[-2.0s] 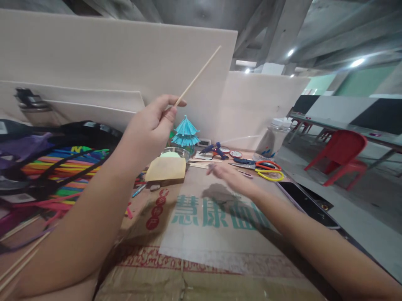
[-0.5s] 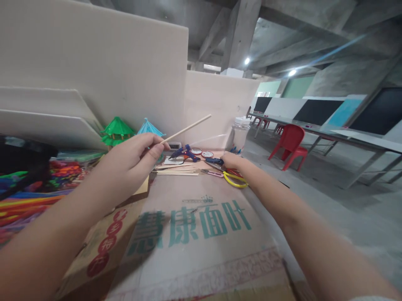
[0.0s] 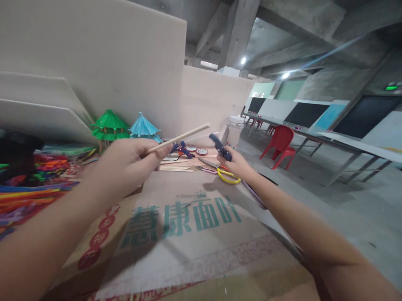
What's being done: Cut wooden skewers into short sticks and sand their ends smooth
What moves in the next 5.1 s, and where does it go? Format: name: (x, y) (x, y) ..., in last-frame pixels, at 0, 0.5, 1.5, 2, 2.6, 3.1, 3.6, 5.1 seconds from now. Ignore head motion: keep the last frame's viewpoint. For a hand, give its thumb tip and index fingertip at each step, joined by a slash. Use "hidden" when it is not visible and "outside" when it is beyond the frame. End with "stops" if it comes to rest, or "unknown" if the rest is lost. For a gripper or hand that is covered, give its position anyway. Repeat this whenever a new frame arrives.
blue cutting pliers: (220, 148) (233, 135) (213, 146) (203, 165) (210, 185) (215, 188) (209, 191) (208, 187)
wooden skewer: (178, 138) (204, 183) (173, 106) (215, 157) (230, 200) (234, 216) (231, 215) (229, 205)
left hand: (169, 149)/(153, 171) (195, 181)/(188, 157) (160, 140)/(170, 146) (170, 160)/(182, 167) (179, 175)/(177, 195) (185, 181)/(187, 196) (186, 180)/(185, 197) (194, 216)/(219, 176)
right hand: (214, 156)/(216, 154) (227, 125)/(209, 137) (193, 162)/(196, 147) (200, 167)/(197, 147) (212, 170)/(207, 152) (222, 163)/(213, 159) (219, 160)/(213, 160) (215, 164)/(208, 160)

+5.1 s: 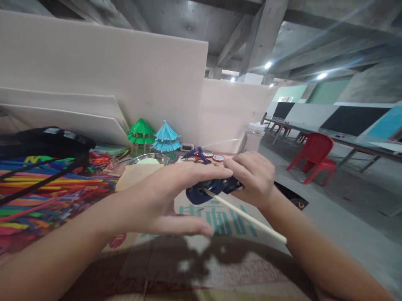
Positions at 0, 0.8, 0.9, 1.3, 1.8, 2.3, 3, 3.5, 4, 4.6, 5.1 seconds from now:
blue cutting pliers: (215, 187) (217, 171) (219, 173) (226, 176) (228, 180) (229, 177) (226, 180) (226, 182) (227, 185) (228, 188) (217, 166)
wooden skewer: (240, 212) (230, 189) (232, 193) (235, 196) (242, 204) (244, 201) (236, 218) (232, 226) (234, 233) (243, 239) (231, 160)
left hand: (204, 216)/(229, 180) (195, 198)/(218, 154) (190, 178)/(209, 162) (196, 176)/(207, 183) (200, 183)/(209, 190) (197, 178)/(214, 180) (202, 176)/(207, 191) (200, 178)/(203, 193) (201, 181)/(202, 196) (205, 186)/(202, 202) (196, 170)/(205, 161)
right hand: (228, 170)/(220, 165) (229, 161)/(227, 145) (230, 161)/(228, 146) (237, 160)/(236, 147) (238, 163)/(238, 148) (239, 160)/(239, 147) (241, 159)/(237, 152) (241, 160)/(238, 156) (239, 169)/(239, 161) (243, 177)/(237, 161) (223, 165)/(222, 160)

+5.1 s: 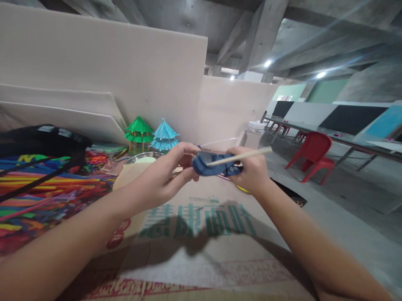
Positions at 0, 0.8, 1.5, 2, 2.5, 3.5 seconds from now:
blue cutting pliers: (217, 165) (199, 169) (220, 207) (220, 208) (214, 196) (206, 176)
wooden skewer: (231, 159) (204, 145) (247, 254) (253, 254) (231, 196) (206, 130)
left hand: (196, 170)/(204, 160) (184, 173)/(200, 144) (197, 220)/(229, 176) (200, 221)/(234, 179) (197, 221)/(237, 169) (185, 179)/(204, 142)
right hand: (223, 164)/(222, 159) (199, 181)/(204, 180) (222, 180)/(226, 174) (216, 183)/(224, 175) unknown

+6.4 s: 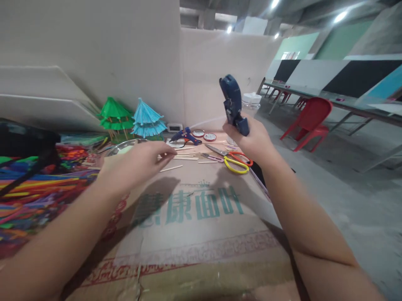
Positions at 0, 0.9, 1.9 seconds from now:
blue cutting pliers: (234, 105) (254, 168) (231, 197)
tan sandpaper sheet: hidden (122, 166) (118, 175)
right hand: (221, 125)/(226, 127) (240, 170)/(238, 173) (235, 204)/(226, 188)

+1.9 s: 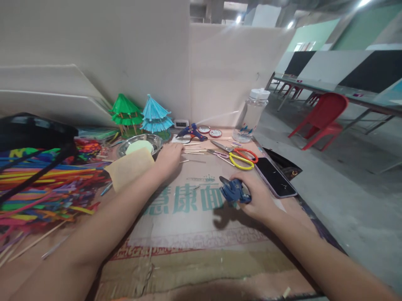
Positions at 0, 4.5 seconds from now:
tan sandpaper sheet: (130, 168) (121, 152)

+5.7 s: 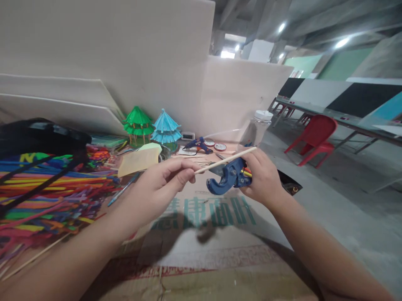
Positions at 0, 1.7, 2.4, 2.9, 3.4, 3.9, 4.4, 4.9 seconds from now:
blue cutting pliers: (229, 176) (214, 200) (214, 200) (212, 197) (212, 190) (217, 174) (222, 192) (227, 195)
wooden skewer: (221, 162) (184, 133) (195, 139) (210, 149) (215, 154) (223, 178) (242, 220) (247, 234)
left hand: (193, 172)/(197, 178) (183, 157)/(185, 159) (189, 159)/(189, 163) (188, 160)/(188, 167) (188, 167)/(189, 178) (191, 174)/(197, 180) (195, 197)/(202, 205) (200, 201)/(210, 207)

